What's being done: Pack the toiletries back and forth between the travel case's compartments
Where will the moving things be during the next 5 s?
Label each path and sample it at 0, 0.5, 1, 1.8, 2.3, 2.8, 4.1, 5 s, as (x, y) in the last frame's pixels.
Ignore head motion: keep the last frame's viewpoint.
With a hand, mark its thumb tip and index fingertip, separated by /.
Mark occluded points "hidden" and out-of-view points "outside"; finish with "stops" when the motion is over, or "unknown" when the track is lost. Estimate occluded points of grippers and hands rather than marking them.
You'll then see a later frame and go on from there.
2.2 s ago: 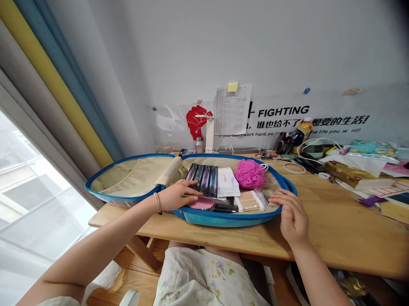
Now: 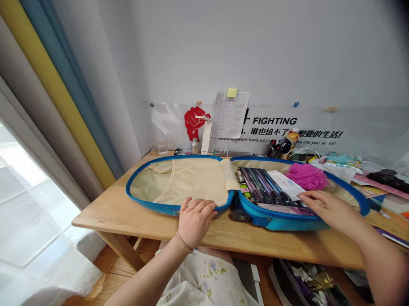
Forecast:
pack of dark toothbrushes: (266, 188) (261, 185) (264, 186) (219, 154) (176, 170) stops
white flat packet: (288, 184) (288, 184) (288, 184) (288, 184) (288, 184) hidden (298, 170) (269, 183)
left hand: (215, 208)/(217, 206) (155, 198)/(163, 191) (150, 197)/(158, 189) stops
right hand: (300, 195)/(298, 199) (262, 186)/(272, 187) (267, 186)/(275, 181) (229, 158)/(225, 143) (184, 178)/(178, 168) (193, 162)/(189, 152) (285, 155)/(286, 158) (280, 187)/(262, 175)

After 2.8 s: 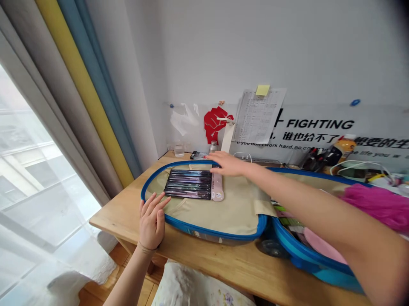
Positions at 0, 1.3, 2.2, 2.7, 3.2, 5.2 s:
white flat packet: hidden (364, 198) (310, 207) (314, 185) (182, 188) (172, 204)
magenta bath pouf: (380, 204) (380, 204) (380, 204) (380, 204) (380, 204) (298, 154)
left hand: (160, 211)/(169, 199) (160, 210)/(169, 199) (160, 210)/(169, 199) (159, 209)/(169, 199) (160, 210)/(156, 191) (161, 212)/(170, 205)
right hand: (210, 171)/(206, 159) (339, 173)/(340, 177) (329, 216)/(298, 194) (328, 184)/(337, 192) (193, 189)/(193, 190) (285, 164)/(290, 147)

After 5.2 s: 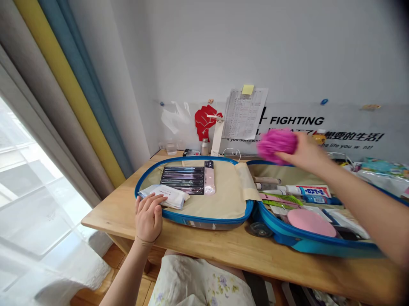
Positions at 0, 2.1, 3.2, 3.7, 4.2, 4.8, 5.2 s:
magenta bath pouf: (278, 145) (156, 176) stops
slim green and pink razor pack: (281, 198) (277, 196) (189, 192) stops
slim green and pink razor pack: (280, 202) (280, 202) (280, 202) (273, 196) (273, 182) (181, 185) (185, 191)
right hand: (268, 155)/(272, 140) (282, 200)/(288, 198) (214, 164)/(214, 164) (285, 198)/(279, 198) (292, 182)/(291, 185) (186, 183)/(184, 182) (189, 182)/(186, 180)

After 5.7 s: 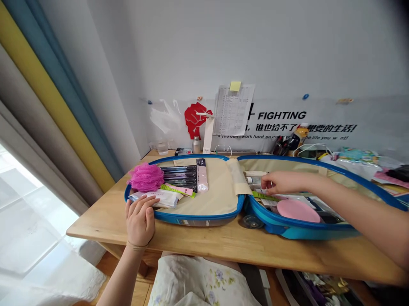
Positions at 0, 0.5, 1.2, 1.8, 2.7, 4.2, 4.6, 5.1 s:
slim green and pink razor pack: (263, 196) (258, 193) (176, 178) (178, 189) stops
small cream tube: (256, 173) (256, 173) (256, 173) (256, 173) (255, 174) hidden (174, 182) (174, 182)
right hand: (268, 191)/(265, 191) (259, 194)/(261, 193) (180, 176)/(175, 175) (189, 170)/(186, 169) (258, 177)/(252, 173) unknown

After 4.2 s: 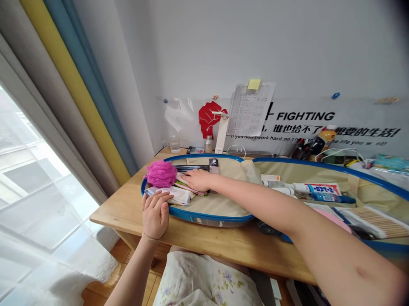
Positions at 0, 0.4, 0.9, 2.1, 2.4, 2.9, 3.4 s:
small white tube: (276, 184) (276, 184) (284, 191) (188, 172) (190, 176) stops
small clear bottle with white cap: (273, 185) (273, 185) (273, 185) (273, 185) (274, 185) (274, 185) (268, 154)

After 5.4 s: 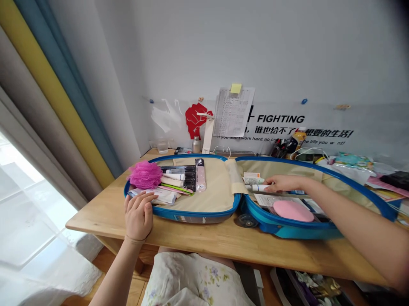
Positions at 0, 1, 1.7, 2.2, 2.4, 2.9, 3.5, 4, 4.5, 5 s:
small white bottle: (261, 188) (163, 188) stops
pink oval sponge: (293, 211) (293, 211) (293, 210) (279, 165) (223, 172) (185, 204) (183, 199) (191, 196) stops
small flat white and orange box: (252, 175) (252, 175) (252, 175) (252, 175) (252, 175) (252, 175) (252, 175) (252, 175) (250, 176) (211, 165)
right hand: (264, 189)/(269, 188) (165, 192)/(165, 189) (286, 201)/(273, 191) (283, 157)/(271, 157) (233, 164)/(223, 159) (187, 210)/(181, 205) (185, 204)/(184, 199) (259, 171)/(256, 170) (251, 178)/(251, 177) (217, 167)/(217, 167)

